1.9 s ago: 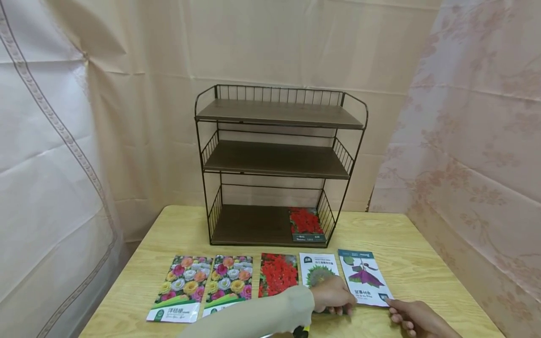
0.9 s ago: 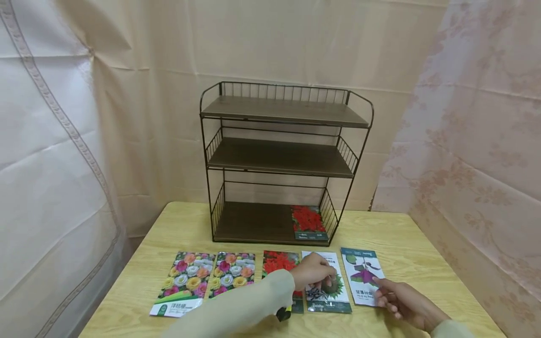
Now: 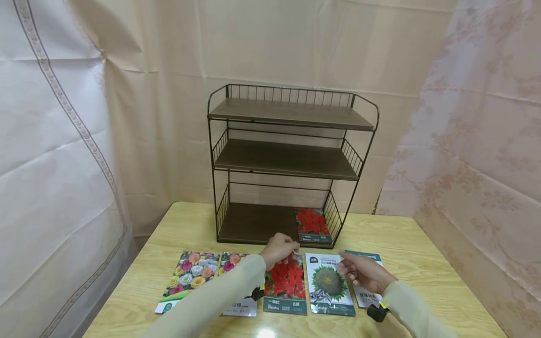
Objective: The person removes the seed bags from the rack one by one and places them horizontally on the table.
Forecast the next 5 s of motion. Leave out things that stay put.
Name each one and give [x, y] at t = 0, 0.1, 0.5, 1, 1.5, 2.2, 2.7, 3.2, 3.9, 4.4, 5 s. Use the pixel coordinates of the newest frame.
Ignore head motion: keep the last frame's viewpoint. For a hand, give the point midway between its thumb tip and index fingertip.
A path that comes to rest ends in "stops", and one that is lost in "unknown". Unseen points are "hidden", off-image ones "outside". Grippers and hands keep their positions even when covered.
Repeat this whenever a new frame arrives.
red flower seed bag: [313, 224] [313, 224] [313, 224] [313, 224] [313, 224] [312, 227] [309, 229] [308, 229] [310, 233] [313, 239] [317, 246]
left hand: [300, 248] [296, 247] [289, 244] [291, 242] [292, 241] [296, 246] [301, 247] [301, 246] [303, 252] [307, 260] [310, 270]
right hand: [338, 259] [336, 257] [327, 250] [327, 245] [324, 241] [325, 244] [323, 247] [322, 247] [327, 253] [332, 260] [336, 269]

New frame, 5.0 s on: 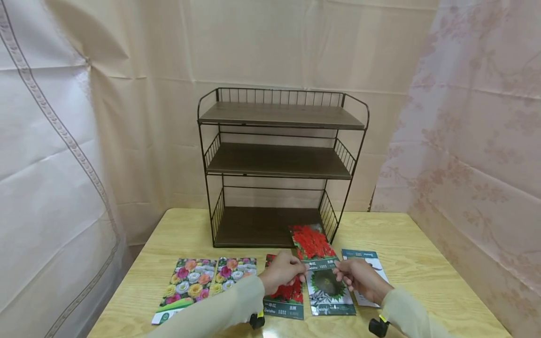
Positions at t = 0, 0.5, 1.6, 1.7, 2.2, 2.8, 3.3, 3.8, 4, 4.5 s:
red flower seed bag: [314, 246] [321, 251] [329, 261] [331, 262] [341, 262] [357, 260] [368, 258] [376, 258] [379, 259] [389, 261]
left hand: [309, 270] [315, 277] [325, 292] [326, 293] [336, 294] [350, 290] [360, 289] [369, 288] [372, 288] [380, 290]
right hand: [334, 267] [341, 275] [352, 288] [353, 290] [363, 292] [379, 290] [390, 291] [397, 290] [401, 290] [411, 294]

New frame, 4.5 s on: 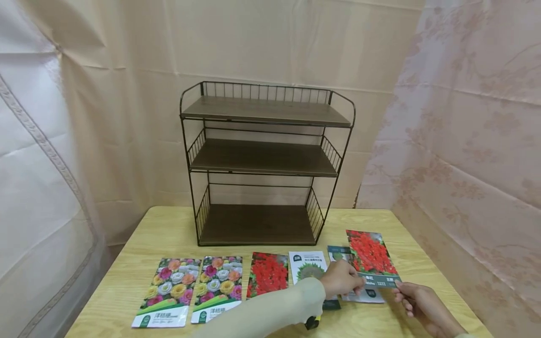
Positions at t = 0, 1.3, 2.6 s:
red flower seed bag: [373, 257] [383, 268] [387, 273]
left hand: [364, 285] [377, 292] [371, 286]
right hand: [393, 289] [407, 296] [416, 300]

